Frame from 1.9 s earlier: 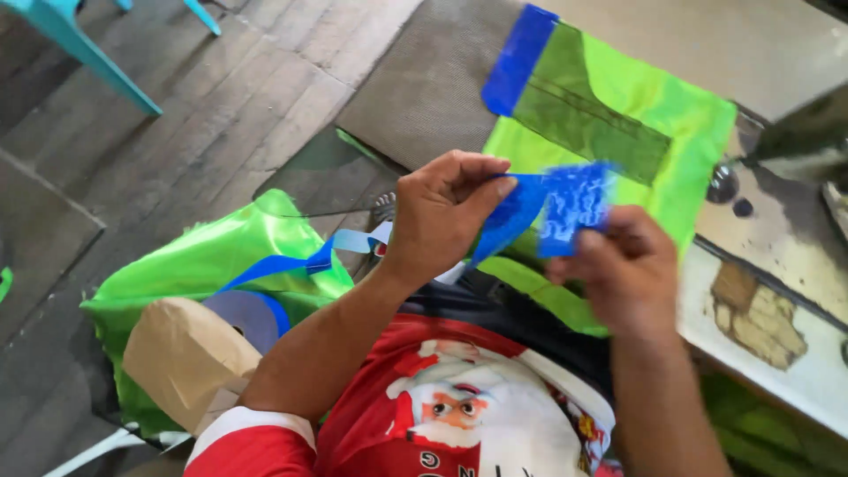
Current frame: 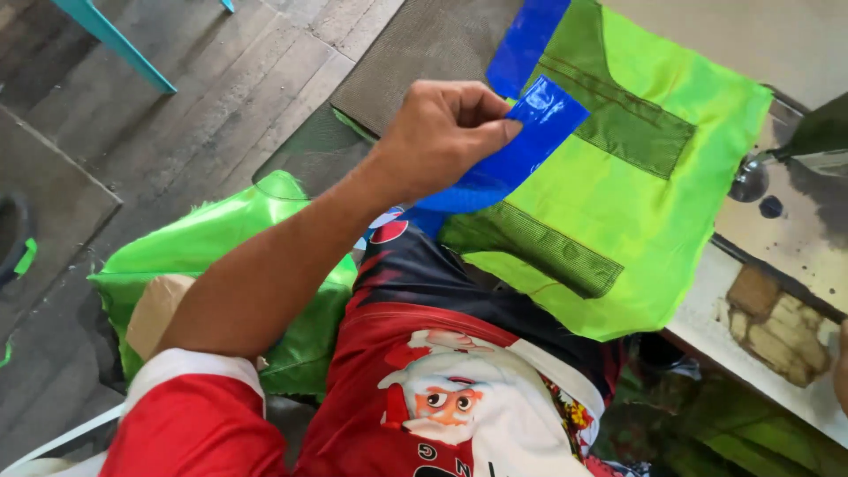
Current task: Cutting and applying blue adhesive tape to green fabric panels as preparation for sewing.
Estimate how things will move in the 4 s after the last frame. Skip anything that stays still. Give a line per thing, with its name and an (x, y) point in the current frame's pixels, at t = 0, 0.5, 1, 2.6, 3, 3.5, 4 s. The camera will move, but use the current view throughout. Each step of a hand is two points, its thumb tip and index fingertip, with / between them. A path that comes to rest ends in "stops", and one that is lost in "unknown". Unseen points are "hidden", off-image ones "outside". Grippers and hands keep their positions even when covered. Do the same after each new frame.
long blue tape strip: (474, 186) (475, 176) (484, 178) (409, 214) (432, 226) (391, 225) (388, 223)
blue tape piece with white backing: (541, 122) (564, 118) (587, 124) (615, 186) (612, 228) (595, 232) (561, 214)
left hand: (520, 128)/(519, 134) (557, 112)/(552, 112) (580, 118)/(573, 119) (591, 190)/(566, 184) (597, 249)/(597, 251) (558, 181)/(562, 189) (550, 189)/(541, 218)

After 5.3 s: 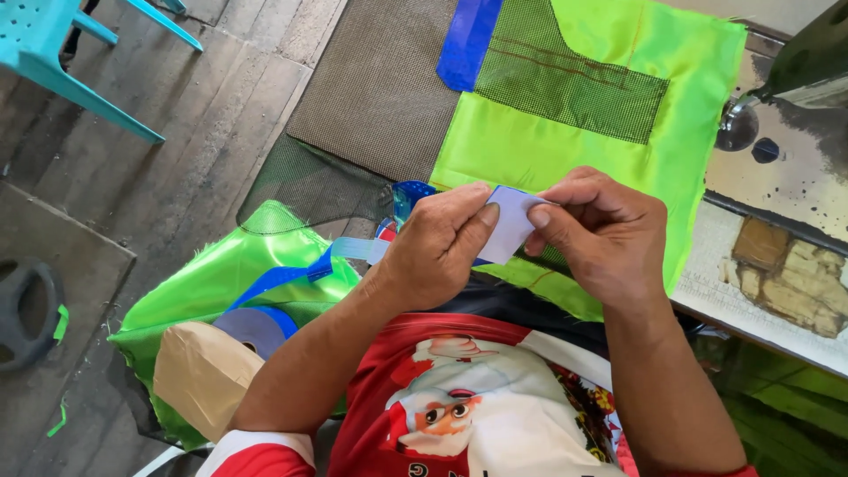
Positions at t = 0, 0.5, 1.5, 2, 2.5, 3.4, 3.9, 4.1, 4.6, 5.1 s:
long blue tape strip: (358, 249) (358, 245) (448, 267) (474, 218) (471, 208) (457, 190) (456, 254) (440, 274) (414, 274) (399, 217)
blue tape piece with white backing: (509, 223) (507, 219) (565, 131) (554, 152) (559, 141) (622, 12) (573, 210) (541, 249) (504, 241) (512, 179)
large metal scissors: hidden hidden hidden hidden outside (788, 208) (777, 186) (591, 165) (496, 165) (604, 225)
left hand: (492, 204)/(492, 234) (493, 211)/(500, 216) (549, 123)/(514, 134) (546, 148)/(533, 158) (550, 137)/(530, 144) (590, 16)/(560, 42) (558, 204)/(544, 204) (530, 245)/(529, 237) (469, 242)/(461, 254) (481, 176)/(456, 185)
right hand: (532, 217)/(541, 201) (532, 212)/(536, 198) (422, 348)/(394, 305) unknown

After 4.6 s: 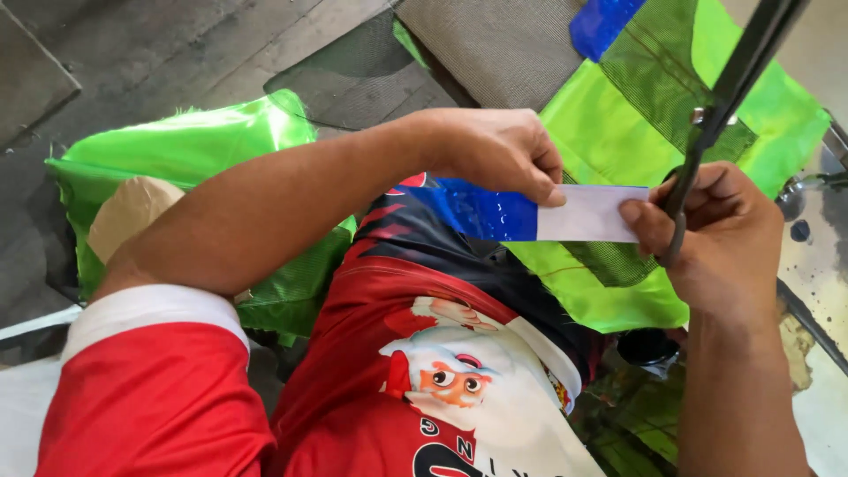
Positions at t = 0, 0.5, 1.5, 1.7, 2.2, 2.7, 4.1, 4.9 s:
long blue tape strip: (484, 212) (486, 149) (570, 145) (575, 144) (581, 154) (578, 157) (572, 151) (578, 143)
blue tape piece with white backing: (591, 213) (624, 156) (643, 162) (651, 157) (659, 163) (656, 163) (656, 160) (635, 151)
large metal scissors: (713, 117) (762, 224) (610, 293) (604, 289) (601, 289) (595, 287) (592, 280) (589, 265)
left hand: (560, 200)/(541, 210) (590, 142)/(565, 140) (626, 148)/(608, 152) (639, 145)/(618, 146) (644, 151)/(620, 151) (647, 150)/(621, 149) (642, 147)/(624, 147) (607, 140)/(648, 101)
right hand: (624, 203)/(658, 200) (697, 325)/(686, 295) (602, 378)/(574, 358) (590, 373)/(576, 357) (573, 366)/(566, 351) (557, 357)/(560, 350) (554, 345)/(558, 344) (550, 336)/(551, 333)

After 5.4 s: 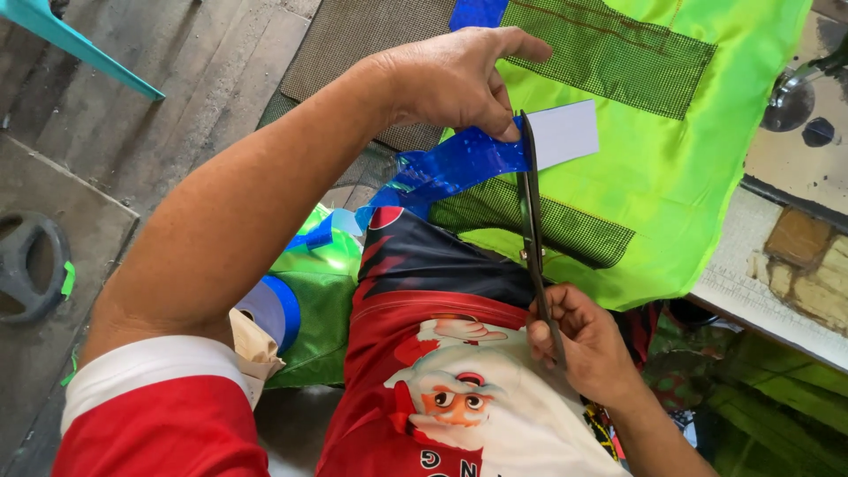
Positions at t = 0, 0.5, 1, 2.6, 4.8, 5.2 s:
long blue tape strip: (464, 162) (464, 165) (257, 256) (269, 309) (327, 227) (258, 287)
blue tape piece with white backing: (562, 134) (564, 133) (564, 133) (649, 147) (661, 415) (368, 262)
blue tape piece with white backing: hidden hidden hidden (669, 155) (652, 91) (652, 91)
large metal scissors: (533, 252) (529, 254) (723, 314) outside hidden hidden
left hand: (507, 139)/(542, 53) (505, 146)/(542, 56) (229, 208)/(257, 174) (636, 137)/(616, 132) (326, 223)/(334, 201) (312, 258)/(313, 231)
right hand: (532, 327)/(535, 319) (523, 328)/(532, 324) (722, 406)/(729, 377) (716, 187)/(739, 150) (678, 408)/(662, 356) (348, 243)/(345, 257)

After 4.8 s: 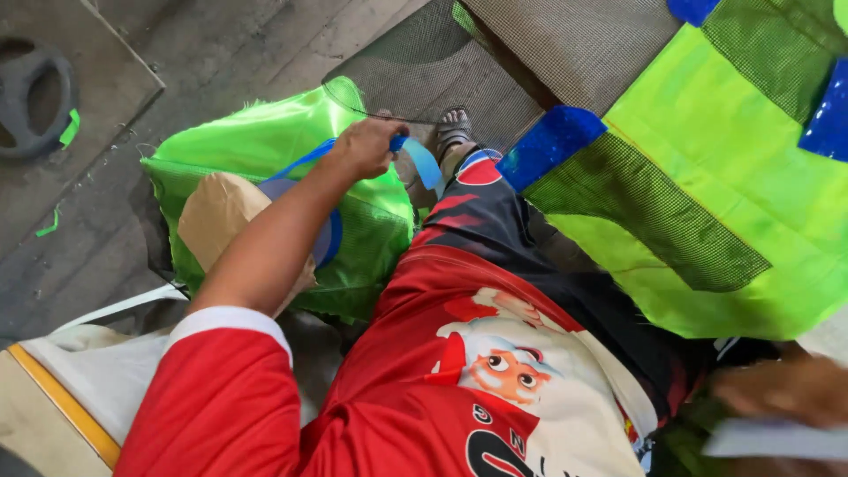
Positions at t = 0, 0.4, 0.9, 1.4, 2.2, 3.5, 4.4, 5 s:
long blue tape strip: (413, 155) (370, 189) (323, 218) (203, 154) (620, 206) (654, 212) (624, 220) (782, 286)
blue tape piece with white backing: (775, 440) (444, 206) (409, 213) (451, 218) (561, 231) (557, 251) (580, 243) (657, 206)
left hand: (393, 153)/(407, 134) (387, 183)/(405, 154) (336, 177)/(368, 171) (83, 32)/(119, 23) (515, 246)/(523, 254) (558, 267)/(553, 285) (574, 247)/(589, 266) (629, 214)/(624, 224)
right hand: (798, 437)/(794, 384) (430, 180)/(417, 193) (384, 237)/(378, 209) (416, 226)/(422, 210) (569, 214)/(565, 193) (570, 255)/(588, 235) (633, 234)/(631, 215) (723, 199)/(720, 187)

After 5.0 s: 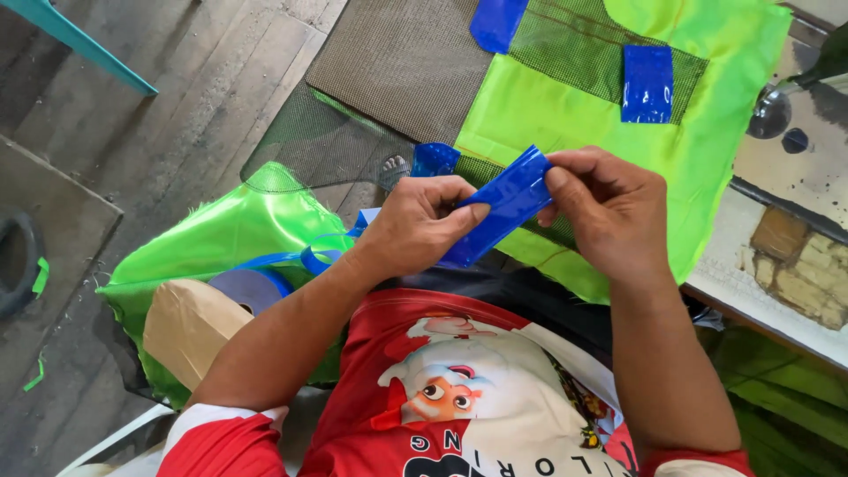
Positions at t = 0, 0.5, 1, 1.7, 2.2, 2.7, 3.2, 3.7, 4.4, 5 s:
long blue tape strip: (466, 245) (467, 237) (443, 249) (462, 239) (466, 239) (457, 238) (438, 235) (352, 228) (289, 216) (198, 199)
blue tape piece with white backing: (510, 196) (585, 162) (518, 222) (526, 205) (530, 205) (523, 204) (506, 214) (418, 234) (302, 253) (180, 324)
left hand: (486, 210)/(487, 219) (495, 213)/(511, 208) (492, 205)/(507, 200) (496, 199)/(517, 195) (503, 194)/(519, 199) (496, 198)/(507, 199) (479, 201)/(478, 201) (352, 208)/(355, 217) (281, 223)/(309, 232) (209, 270)/(215, 271)
right hand: (552, 176)/(547, 168) (618, 153)/(626, 147) (583, 210)/(547, 222) (567, 202)/(569, 192) (559, 201)/(565, 196) (552, 198)/(560, 198) (537, 207)/(540, 193) (436, 226)/(438, 222) (350, 269)/(351, 264) (618, 370)/(600, 350)

